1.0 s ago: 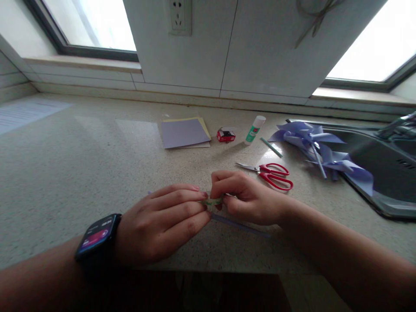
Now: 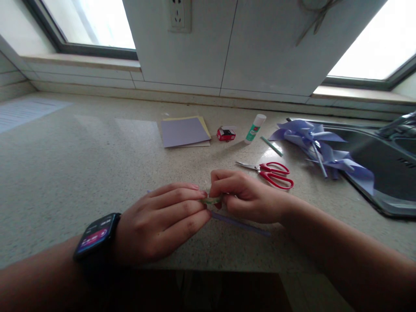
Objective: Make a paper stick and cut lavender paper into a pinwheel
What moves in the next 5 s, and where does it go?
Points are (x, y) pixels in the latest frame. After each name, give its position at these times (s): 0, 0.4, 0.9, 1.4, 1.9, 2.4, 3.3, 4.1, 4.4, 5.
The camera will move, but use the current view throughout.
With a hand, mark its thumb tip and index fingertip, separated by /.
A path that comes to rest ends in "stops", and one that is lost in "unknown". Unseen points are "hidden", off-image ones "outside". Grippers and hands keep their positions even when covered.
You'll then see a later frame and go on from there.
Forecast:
rolled lavender paper stick: (216, 216) (216, 216) (216, 216) (215, 215) (215, 215) (215, 215) (215, 213) (213, 208) stops
small roll of clear tape: (213, 201) (212, 201) (212, 201) (213, 200) (213, 201) (212, 200) (213, 198) (209, 190) (206, 189) (205, 189)
left hand: (197, 223)/(211, 220) (196, 221)/(212, 216) (196, 223)/(211, 218) (195, 223)/(211, 218) (196, 223)/(212, 220) (195, 223)/(211, 217) (196, 220)/(212, 216) (193, 216)/(209, 210) (193, 213)/(206, 207) (193, 216)/(208, 210)
right hand: (223, 202)/(220, 212) (221, 206)/(220, 213) (223, 205)/(223, 214) (223, 207)/(220, 213) (224, 206)/(222, 213) (222, 206)/(222, 213) (223, 202)/(222, 211) (217, 195)/(220, 187) (215, 192)/(218, 188) (219, 189)/(221, 191)

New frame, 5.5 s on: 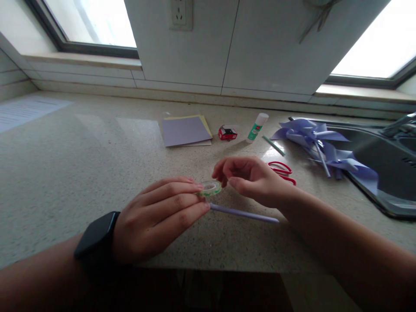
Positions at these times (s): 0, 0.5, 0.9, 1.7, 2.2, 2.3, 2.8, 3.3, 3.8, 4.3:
rolled lavender paper stick: (214, 207) (212, 206) (211, 205) (213, 216) (212, 217) (212, 217) (210, 213) (208, 201) (204, 183) (203, 179)
small roll of clear tape: (210, 188) (209, 189) (210, 188) (216, 204) hidden hidden hidden (207, 210) (204, 191) (206, 185)
left hand: (194, 215)/(209, 211) (195, 208)/(205, 210) (194, 206)/(204, 209) (198, 211)/(206, 213) (199, 213)/(208, 213) (200, 214)/(209, 214) (198, 212)/(210, 202) (195, 206)/(205, 208) (187, 196)/(203, 191) (192, 191)/(204, 188)
right hand: (228, 187)/(236, 185) (235, 183)/(237, 183) (217, 196)/(216, 186) (223, 201)/(217, 204) (225, 202)/(214, 219) (224, 202)/(212, 219) (220, 204)/(210, 214) (210, 201)/(207, 198) (200, 203)/(202, 188) (202, 198)/(201, 180)

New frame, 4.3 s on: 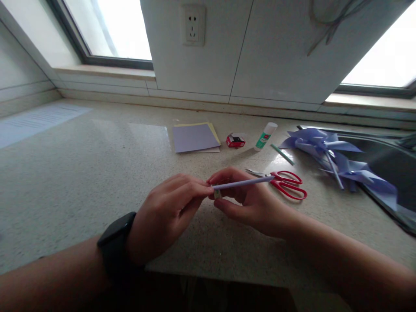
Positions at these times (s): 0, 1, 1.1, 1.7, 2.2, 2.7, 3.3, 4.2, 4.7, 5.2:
rolled lavender paper stick: (215, 187) (209, 180) (208, 180) (212, 182) (213, 182) (211, 181) (209, 179) (206, 177) stops
small roll of clear tape: (217, 193) (218, 193) (218, 193) (217, 196) (218, 196) (218, 193) (218, 194) (210, 192) (205, 190) (204, 192)
left hand: (204, 198)/(216, 196) (208, 190)/(208, 182) (208, 190)/(208, 182) (210, 193)/(210, 189) (210, 192)/(210, 182) (208, 186)/(212, 181) (208, 183)/(210, 180) (207, 182)/(208, 179) (204, 183)/(204, 182) (204, 182)/(205, 181)
right hand: (214, 206)/(213, 188) (220, 209)/(210, 181) (221, 209)/(210, 182) (219, 214)/(210, 174) (218, 214)/(211, 175) (219, 210)/(206, 173) (221, 211)/(208, 172) (244, 188)/(227, 176) (285, 180)/(289, 184) (283, 185)/(278, 178)

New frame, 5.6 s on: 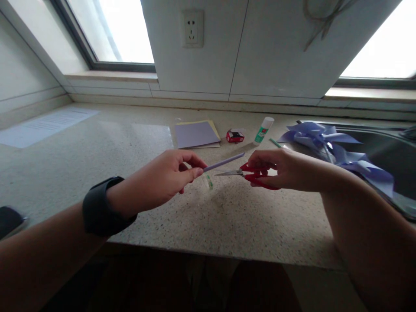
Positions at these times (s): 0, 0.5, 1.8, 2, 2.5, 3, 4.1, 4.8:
rolled lavender paper stick: (207, 169) (210, 172) (203, 160) (201, 157) (199, 152) (198, 156) (216, 168) (217, 167)
small roll of clear tape: (208, 182) (212, 185) (208, 183) (205, 178) (214, 169) (224, 171) stops
red-handled scissors: (246, 173) (238, 175) (238, 173) (236, 171) (242, 164) (246, 158) (253, 150) (253, 150)
left hand: (206, 171)/(207, 173) (208, 174)/(209, 176) (200, 160)/(202, 160) (198, 160)/(199, 158) (201, 158)/(202, 156) (202, 158)/(203, 156) (221, 170)/(221, 169) (223, 175)/(220, 170)
right hand: (251, 184)/(251, 175) (242, 183)/(243, 175) (244, 177)/(245, 178) (241, 176)/(246, 177) (242, 173)/(245, 166) (247, 165)/(248, 157) (218, 172)/(220, 178) (219, 173)/(214, 174)

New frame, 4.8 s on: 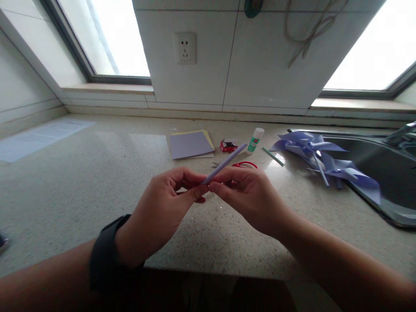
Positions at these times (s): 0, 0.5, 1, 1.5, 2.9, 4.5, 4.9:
rolled lavender paper stick: (208, 180) (199, 171) (206, 182) (204, 194) (197, 193) (202, 163) (196, 163)
left hand: (213, 188)/(210, 184) (191, 177)/(190, 175) (197, 187)/(197, 187) (198, 193)/(198, 195) (206, 208)/(199, 190) (161, 155)/(160, 149) (164, 155)/(162, 150)
right hand: (209, 186)/(205, 187) (218, 187)/(210, 176) (217, 181)/(218, 182) (227, 178)/(220, 167) (249, 162)/(251, 161) (229, 164)/(228, 163) (230, 162)/(228, 163)

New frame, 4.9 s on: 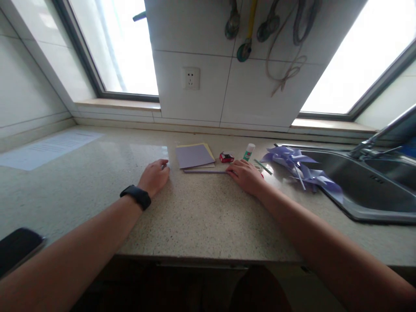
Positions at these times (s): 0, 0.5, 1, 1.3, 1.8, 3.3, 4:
square lavender paper sheet: (194, 156) (193, 157) (192, 156) (195, 153) (220, 162) (216, 196) (217, 176)
left hand: (172, 166)/(170, 161) (169, 168)/(170, 163) (170, 168)/(170, 164) (171, 168)/(171, 165) (170, 168)/(171, 165) (210, 183)/(213, 185) (207, 170)/(210, 169)
right hand: (229, 172)/(226, 173) (202, 166)/(200, 161) (200, 168)/(199, 162) (204, 152)/(204, 153) (239, 153)/(234, 159) (230, 179)/(224, 175) (229, 190)/(225, 191)

